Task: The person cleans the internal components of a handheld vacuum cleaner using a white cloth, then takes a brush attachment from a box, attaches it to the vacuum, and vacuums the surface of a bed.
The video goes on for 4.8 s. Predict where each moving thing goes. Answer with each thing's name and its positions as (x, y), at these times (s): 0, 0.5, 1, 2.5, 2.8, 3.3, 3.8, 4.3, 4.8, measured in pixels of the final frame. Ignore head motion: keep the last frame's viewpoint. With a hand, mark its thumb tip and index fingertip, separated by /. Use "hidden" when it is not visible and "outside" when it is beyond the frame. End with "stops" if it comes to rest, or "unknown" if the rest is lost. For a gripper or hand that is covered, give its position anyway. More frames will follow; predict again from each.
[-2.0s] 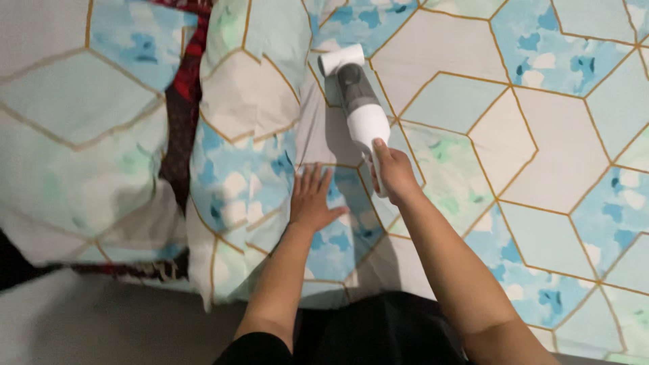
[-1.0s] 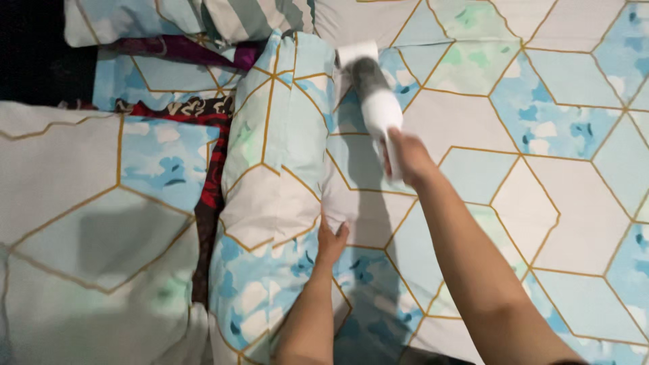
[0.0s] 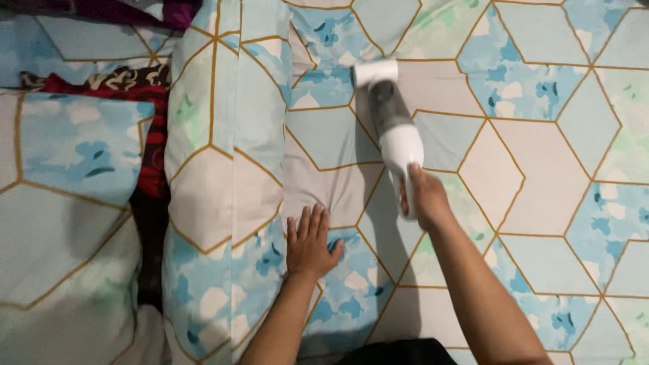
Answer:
white handheld vacuum cleaner: (396, 132) (369, 16) outside (402, 306) (454, 353) (287, 350) (431, 344) (300, 250) (390, 296)
long patterned bolster pillow: (227, 182) (227, 182) (227, 182) (198, 181) (191, 212) (185, 209) (190, 200) (207, 188) (214, 190)
left hand: (340, 241)/(324, 208) (339, 238)/(326, 212) (334, 236)/(319, 206) (208, 325)/(193, 305) (167, 339)/(158, 315) (154, 326)/(142, 308) (174, 336)/(160, 313) (198, 330)/(185, 310) (228, 327)/(215, 316)
right hand: (413, 164)/(402, 182) outside/(370, 14) (386, 20)/(373, 47) (447, 333)/(459, 352) outside (323, 357)/(350, 364) outside (321, 268)/(328, 290) (421, 327)/(416, 341)

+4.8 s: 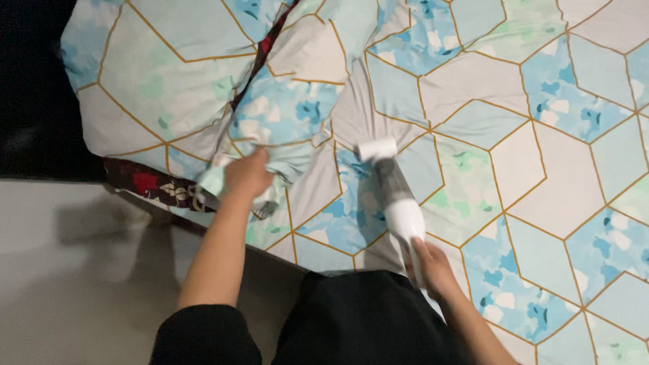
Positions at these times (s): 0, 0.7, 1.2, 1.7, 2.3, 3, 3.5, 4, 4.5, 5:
white handheld vacuum cleaner: (400, 205) (369, 134) (398, 28) (379, 144) (367, 111) (436, 123) (475, 285) (495, 183) (514, 77) (502, 204)
long patterned bolster pillow: (302, 76) (321, 98) (327, 92) (329, 99) (331, 106) (342, 99) (333, 102) (342, 84) stops
left hand: (270, 173)/(264, 161) (330, 195)/(329, 195) (331, 201)/(331, 200) (328, 202)/(331, 199) (337, 204)/(334, 206) (334, 197)/(335, 196) (334, 200)/(335, 193) (375, 210)/(373, 196) (432, 211)/(429, 175) (412, 220)/(415, 188)
right hand: (416, 235)/(406, 251) (390, 164)/(371, 180) (416, 47)/(393, 64) (396, 181)/(379, 197) (379, 144)/(366, 162) (449, 167)/(437, 173) (487, 325)/(468, 333) (503, 213)/(487, 227) (511, 101)/(492, 116) (504, 240)/(489, 250)

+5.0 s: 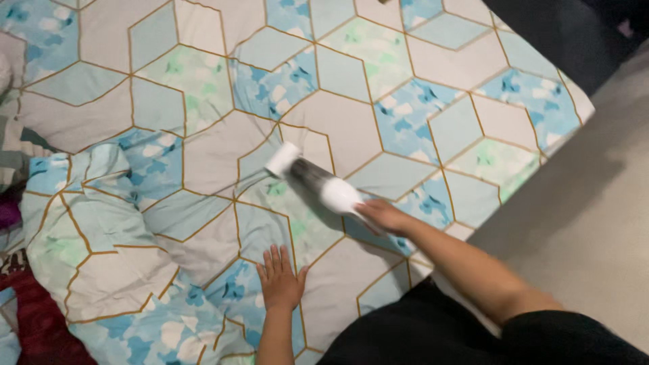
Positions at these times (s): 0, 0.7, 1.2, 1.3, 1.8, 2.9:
white handheld vacuum cleaner: (329, 189) (350, 190) (259, 135) (243, 133) (178, 83) (333, 119)
left hand: (306, 266)/(281, 246) (360, 251)/(330, 234) (378, 243)/(326, 222) (380, 242)/(328, 224) (252, 199)/(214, 195) (284, 211)/(251, 207)
right hand: (357, 206)/(362, 220) (384, 204)/(392, 219) (282, 146)/(293, 163) (262, 144)/(273, 162) (195, 92)/(204, 112) (408, 139)/(401, 176)

